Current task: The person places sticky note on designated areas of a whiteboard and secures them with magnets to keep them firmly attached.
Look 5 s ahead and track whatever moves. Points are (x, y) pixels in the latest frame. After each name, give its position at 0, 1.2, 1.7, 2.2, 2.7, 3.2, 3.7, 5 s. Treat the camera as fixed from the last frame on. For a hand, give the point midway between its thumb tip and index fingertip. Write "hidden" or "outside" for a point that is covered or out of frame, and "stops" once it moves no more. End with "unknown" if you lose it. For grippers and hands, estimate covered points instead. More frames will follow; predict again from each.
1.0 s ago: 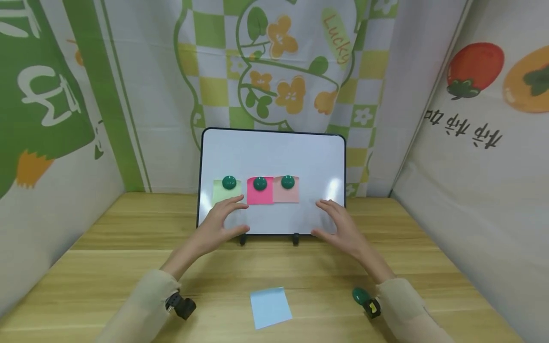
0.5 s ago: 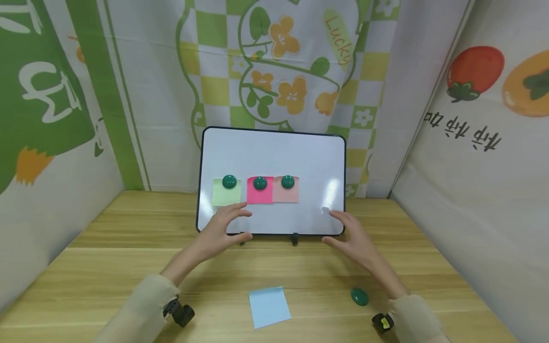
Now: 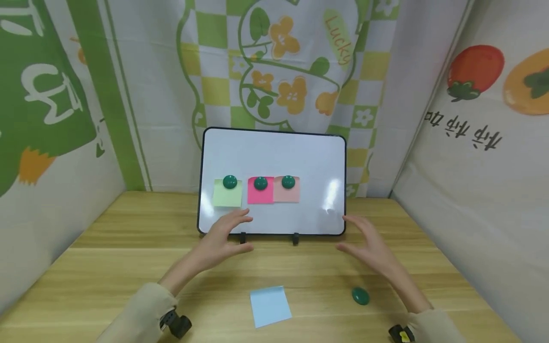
light blue sticky note: (270, 307) (270, 307) (270, 307) (269, 307) (269, 306) (263, 306) (268, 296) (290, 252)
round green magnet: (360, 296) (360, 296) (360, 296) (360, 296) (360, 295) (358, 297) (356, 299) (348, 267)
left hand: (247, 230) (253, 273) (253, 280) (251, 286) (252, 287) (250, 281) (250, 273) (270, 238)
right hand: (331, 229) (341, 276) (344, 288) (345, 290) (347, 292) unknown

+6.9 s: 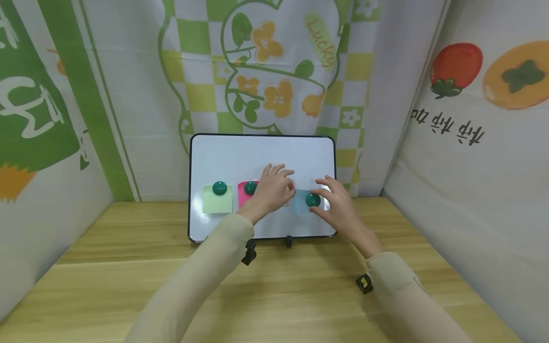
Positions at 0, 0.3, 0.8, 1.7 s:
round green magnet: (313, 199) (308, 196) (308, 189) (307, 185)
right hand: (303, 200) (298, 197) (298, 190) (297, 184)

